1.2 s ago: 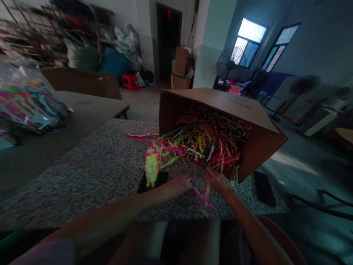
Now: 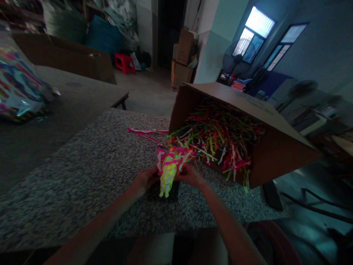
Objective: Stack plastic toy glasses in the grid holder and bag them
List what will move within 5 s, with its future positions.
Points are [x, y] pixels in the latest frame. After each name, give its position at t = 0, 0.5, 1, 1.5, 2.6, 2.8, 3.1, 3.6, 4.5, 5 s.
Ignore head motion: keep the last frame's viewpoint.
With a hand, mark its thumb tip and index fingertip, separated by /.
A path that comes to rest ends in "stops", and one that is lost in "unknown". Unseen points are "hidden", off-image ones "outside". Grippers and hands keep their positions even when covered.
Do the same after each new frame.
black grid holder: [164, 192] [164, 192] [164, 192] [164, 192] [168, 185] [169, 183] [170, 182] [171, 185] [170, 182] [170, 182]
yellow toy glasses: [169, 181] [169, 181] [169, 181] [169, 181] [169, 181] [169, 181] [169, 181] [182, 172] [199, 192] [205, 202]
orange toy glasses: [185, 158] [176, 160] [177, 155] [177, 155] hidden hidden hidden hidden hidden hidden
blue toy glasses: [222, 155] [222, 155] [221, 155] [221, 155] [218, 181] stops
right hand: [173, 178]/[177, 173] [168, 178]/[171, 168] [228, 152]/[222, 146] [230, 164]/[226, 160] [173, 194]/[177, 188] [170, 192]/[171, 189] [171, 193]/[171, 191] [185, 186]/[187, 182] [206, 206]/[204, 206] [215, 229]/[220, 225]

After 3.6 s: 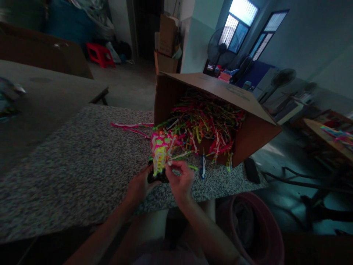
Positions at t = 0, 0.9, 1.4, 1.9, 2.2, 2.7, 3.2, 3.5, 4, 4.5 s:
yellow toy glasses: [164, 158] [182, 175] [185, 180] [164, 190] [164, 197] [161, 197] [144, 203] [174, 167] [168, 165] [163, 160]
left hand: [156, 181]/[153, 166] [182, 196]/[180, 190] [195, 185]/[193, 184] [182, 194]/[179, 196] [176, 200]/[174, 198] [176, 203]/[172, 198] [158, 210]/[153, 209] [151, 192]/[147, 179] [151, 183]/[153, 178] [151, 179]/[153, 174]
right hand: [167, 169]/[169, 167] [189, 186]/[188, 186] [194, 200]/[200, 198] [206, 204]/[206, 201] [198, 205]/[192, 200] [192, 206]/[185, 203] [165, 224]/[163, 220] [169, 192]/[167, 187] [159, 181]/[160, 180] [156, 180]/[157, 177]

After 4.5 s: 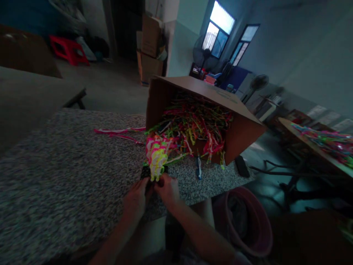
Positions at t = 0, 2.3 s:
blue toy glasses: [199, 168] [229, 174]
left hand: [150, 187]/[150, 182] [196, 162]/[199, 164]
right hand: [155, 187]/[156, 183] [216, 179]/[214, 177]

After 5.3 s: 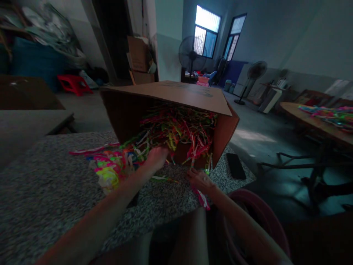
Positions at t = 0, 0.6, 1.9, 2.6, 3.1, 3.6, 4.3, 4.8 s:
pink toy glasses: [201, 197] [192, 176] [127, 169] [121, 169] [121, 169] hidden hidden hidden
pink toy glasses: [168, 161] [171, 191] [109, 178] [99, 172] hidden hidden hidden hidden
green toy glasses: [161, 178] [161, 178] [161, 178] [180, 177] [198, 168] [205, 167] [202, 176] [160, 163]
green toy glasses: hidden hidden hidden hidden hidden [171, 161] [176, 165] outside
left hand: [169, 151]/[168, 155] [166, 201]/[163, 194] [109, 199]/[113, 191] [144, 182]/[149, 171] [153, 173]/[155, 161] [179, 161]/[179, 157] [164, 183]/[164, 185] [50, 217]/[59, 208]
right hand: [190, 179]/[187, 180] [199, 194]/[197, 191] [132, 192]/[131, 189] [194, 191]/[190, 190] [194, 191]/[196, 191] [197, 192]/[198, 194] [185, 200]/[190, 196] [148, 184]/[154, 181]

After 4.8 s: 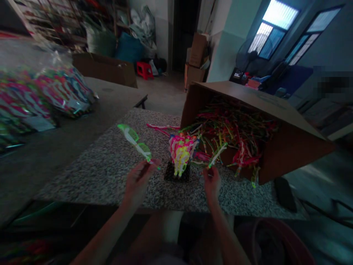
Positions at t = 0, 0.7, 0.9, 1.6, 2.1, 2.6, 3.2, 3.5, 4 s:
green toy glasses: [217, 155] [197, 151] [196, 148] [191, 146] [191, 146] [191, 146] hidden hidden hidden
green toy glasses: [135, 141] [168, 149] [167, 146] [169, 142] stops
pink toy glasses: [202, 157] [202, 157] [202, 157] [199, 151] [213, 159] [221, 158] [191, 170] [186, 168] [198, 170]
pink toy glasses: hidden hidden hidden hidden [222, 170] [229, 176] [235, 179] stops
left hand: [155, 165]/[155, 161] [168, 164]/[170, 162] [168, 163]/[170, 160] [163, 160]/[161, 153] [217, 168]/[215, 165] [219, 180]/[217, 173] [197, 193]/[193, 191] [195, 193]/[191, 190] [197, 194]/[195, 189]
right hand: [204, 169]/[206, 168] [188, 166]/[191, 164] [188, 165]/[190, 163] [203, 158]/[201, 153] [228, 175]/[226, 176] [237, 178]/[233, 176] [210, 154]/[207, 151] [217, 192]/[216, 192] [236, 203]/[233, 198]

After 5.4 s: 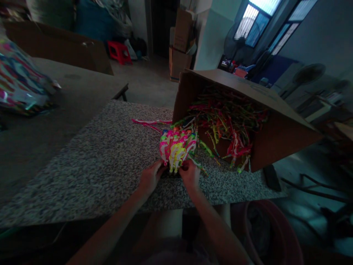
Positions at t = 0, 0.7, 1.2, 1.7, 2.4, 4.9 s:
green toy glasses: [196, 164] [196, 164] [207, 170] [217, 175] [237, 167] [188, 149]
lime green toy glasses: [207, 149] [207, 149] [207, 149] [207, 146] [210, 143] [154, 151]
pink toy glasses: [148, 123] [148, 123] [148, 123] [148, 123] [148, 123] [143, 133]
left hand: [165, 167]/[165, 165] [166, 166]/[166, 165] [164, 168]/[163, 163] [220, 157]/[213, 159] [215, 166]/[214, 168] [145, 138]/[145, 133]
right hand: [180, 167]/[181, 165] [182, 167]/[183, 164] [187, 167]/[189, 159] [230, 185]/[227, 185] [239, 187]/[235, 185] [202, 139]/[195, 139]

